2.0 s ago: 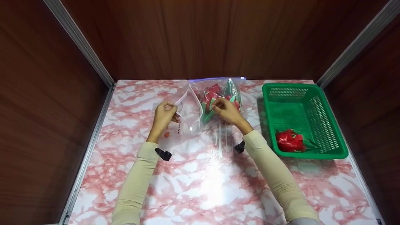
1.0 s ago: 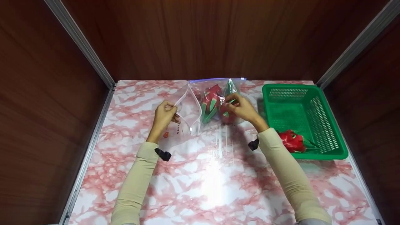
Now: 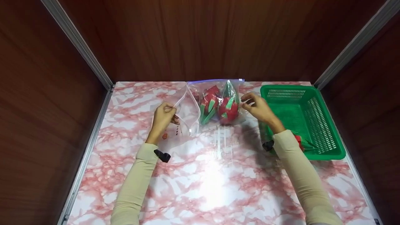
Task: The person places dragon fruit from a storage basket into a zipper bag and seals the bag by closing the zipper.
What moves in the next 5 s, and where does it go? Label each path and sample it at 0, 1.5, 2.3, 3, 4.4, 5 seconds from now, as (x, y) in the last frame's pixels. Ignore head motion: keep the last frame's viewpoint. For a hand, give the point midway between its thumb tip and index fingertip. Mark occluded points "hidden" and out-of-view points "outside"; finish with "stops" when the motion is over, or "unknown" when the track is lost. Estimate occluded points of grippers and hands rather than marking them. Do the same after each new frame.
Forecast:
red dragon fruit with green leaves: (298, 142) (298, 142) (298, 142) (298, 142) (298, 142) (287, 141)
right hand: (245, 100) (268, 102) (279, 108) (287, 114) (290, 127) (291, 136)

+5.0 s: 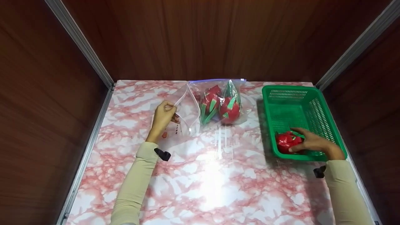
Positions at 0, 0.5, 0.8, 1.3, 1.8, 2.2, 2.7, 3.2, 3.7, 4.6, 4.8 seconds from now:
red dragon fruit with green leaves: (289, 142) (289, 142) (290, 142) (290, 142) (289, 141) (289, 138) (289, 134) (289, 131) (290, 126) (289, 120) (289, 118)
right hand: (292, 137) (292, 138) (293, 139) (294, 139) (295, 138) (294, 135) (293, 131) (293, 128) (294, 123) (293, 117) (293, 114)

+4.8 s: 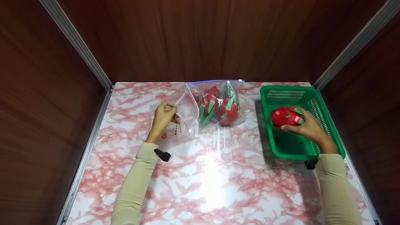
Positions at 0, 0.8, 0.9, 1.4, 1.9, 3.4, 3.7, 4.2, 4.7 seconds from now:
red dragon fruit with green leaves: (287, 118) (284, 112) (283, 112) (280, 110) (277, 108) (260, 101) (258, 100) (254, 100) (250, 99)
left hand: (180, 105) (181, 105) (181, 106) (182, 105) (183, 105) (185, 104) (186, 104) stops
right hand: (291, 115) (287, 109) (286, 108) (283, 107) (279, 105) (263, 97) (261, 96) (257, 96) (253, 96)

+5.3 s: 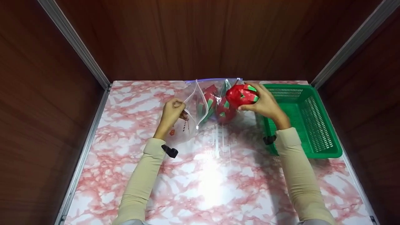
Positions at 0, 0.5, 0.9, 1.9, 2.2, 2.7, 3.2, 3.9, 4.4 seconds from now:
red dragon fruit with green leaves: (242, 96) (239, 95) (234, 95) (225, 96) (221, 97) (217, 98) (213, 100) (207, 103) (204, 105)
right hand: (245, 93) (241, 92) (236, 92) (227, 93) (224, 94) (220, 95) (216, 97) (210, 101) (207, 102)

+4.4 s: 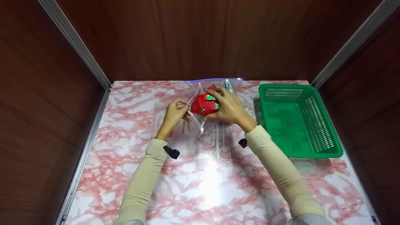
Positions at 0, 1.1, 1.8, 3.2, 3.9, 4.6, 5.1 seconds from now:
red dragon fruit with green leaves: (205, 105) (200, 110) (196, 114) (189, 124) stops
clear bag with white zipper: (183, 120) (178, 123) (177, 123) (176, 124) (177, 125) (179, 127) (180, 127)
right hand: (208, 102) (203, 107) (201, 110) (203, 115) (203, 117) (202, 117) (198, 117)

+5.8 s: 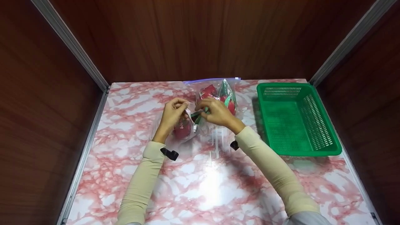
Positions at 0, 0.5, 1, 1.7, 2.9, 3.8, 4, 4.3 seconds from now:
red dragon fruit with green leaves: (183, 128) (184, 128) (183, 127) (185, 126) (187, 123) (201, 132) (209, 133) (214, 131)
clear bag with white zipper: (179, 126) (181, 125) (181, 124) (184, 123) (187, 121) (193, 124) (199, 124) (206, 122)
left hand: (192, 101) (191, 101) (189, 100) (185, 98) (177, 91) (179, 91) (183, 93) (190, 99)
right hand: (202, 110) (206, 108) (204, 108) (206, 110) (209, 98) (214, 97) (220, 96) (229, 95)

